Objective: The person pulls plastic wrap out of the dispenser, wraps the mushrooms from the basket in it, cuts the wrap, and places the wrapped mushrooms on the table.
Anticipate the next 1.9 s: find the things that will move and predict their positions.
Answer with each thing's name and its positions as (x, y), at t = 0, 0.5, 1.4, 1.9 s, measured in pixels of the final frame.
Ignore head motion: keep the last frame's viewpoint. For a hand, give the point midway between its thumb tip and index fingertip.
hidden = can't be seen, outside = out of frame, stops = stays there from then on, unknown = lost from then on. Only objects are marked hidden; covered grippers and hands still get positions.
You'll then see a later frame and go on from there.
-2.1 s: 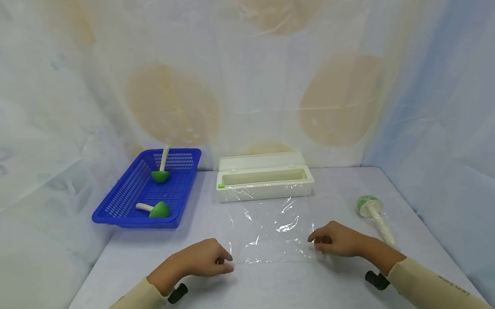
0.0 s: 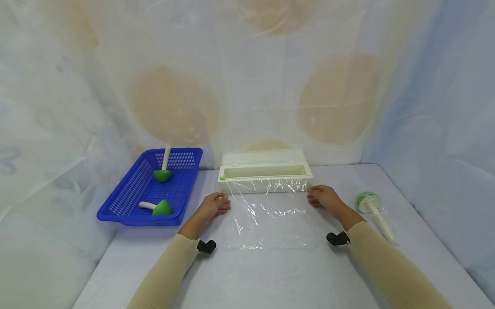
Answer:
left hand: (230, 196) (232, 205) (223, 179) unknown

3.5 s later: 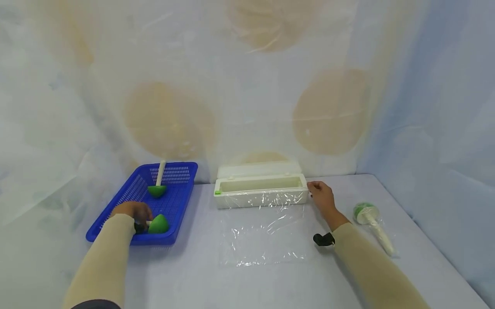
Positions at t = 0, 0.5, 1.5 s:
green-capped toy mushroom: (154, 224) (161, 210) hidden
left hand: (150, 227) (158, 214) unknown

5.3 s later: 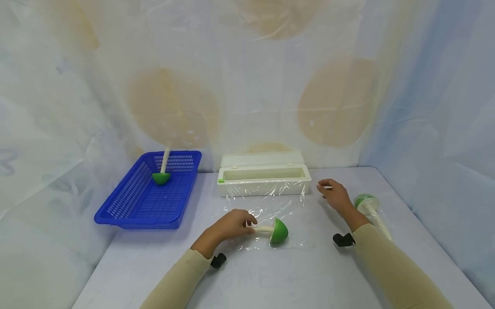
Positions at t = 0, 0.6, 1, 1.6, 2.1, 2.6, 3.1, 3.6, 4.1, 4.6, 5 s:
green-capped toy mushroom: (270, 230) (268, 234) (270, 236) (269, 229) (268, 225) (268, 226) (268, 230) (268, 230) (268, 230) (267, 226) (266, 219)
left hand: (259, 229) (246, 252) (248, 248) (248, 230) (249, 228) (248, 229) (247, 244) (236, 252) (230, 245) (232, 230) (231, 224)
right hand: (322, 185) (300, 248) (283, 237) (281, 226) (282, 220) (286, 221) (294, 249) (307, 250) (312, 243) (307, 227) (306, 221)

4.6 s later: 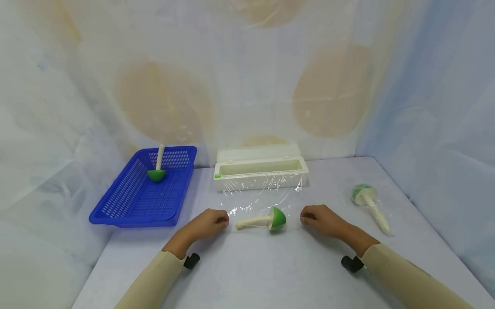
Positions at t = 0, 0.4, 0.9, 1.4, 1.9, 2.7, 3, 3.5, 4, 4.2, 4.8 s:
clear plastic wrap sheet: (262, 205) (262, 203) (263, 203) (262, 203) (262, 202) (263, 195) (263, 193) (263, 193) (263, 192) (263, 192) (262, 187)
green-capped toy mushroom: (265, 221) (264, 214) (264, 214) (264, 214) (263, 213) (265, 200) (264, 196) (264, 194) (264, 193) (265, 193) (264, 188)
left hand: (230, 226) (229, 220) (233, 221) (233, 225) (232, 222) (233, 208) (233, 201) (235, 202) (236, 200) (237, 199) (235, 192)
right hand: (306, 220) (304, 214) (301, 217) (300, 222) (302, 218) (302, 201) (302, 194) (300, 190) (297, 194) (297, 193) (296, 183)

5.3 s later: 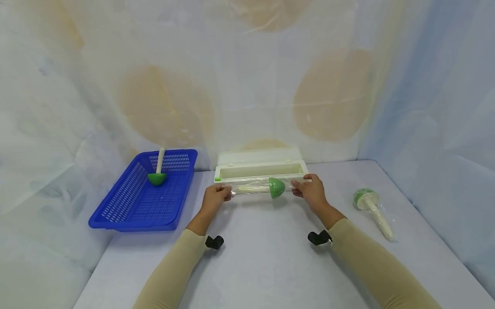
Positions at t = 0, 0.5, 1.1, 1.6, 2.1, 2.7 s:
clear plastic wrap sheet: (261, 187) (261, 183) (261, 173) (260, 169) (260, 168) hidden
green-capped toy mushroom: (265, 189) (265, 185) (264, 174) (263, 169) (263, 168) hidden
left hand: (234, 188) (232, 184) (231, 171) (229, 165) (229, 164) unknown
right hand: (301, 180) (298, 179) (300, 167) (301, 160) (302, 159) unknown

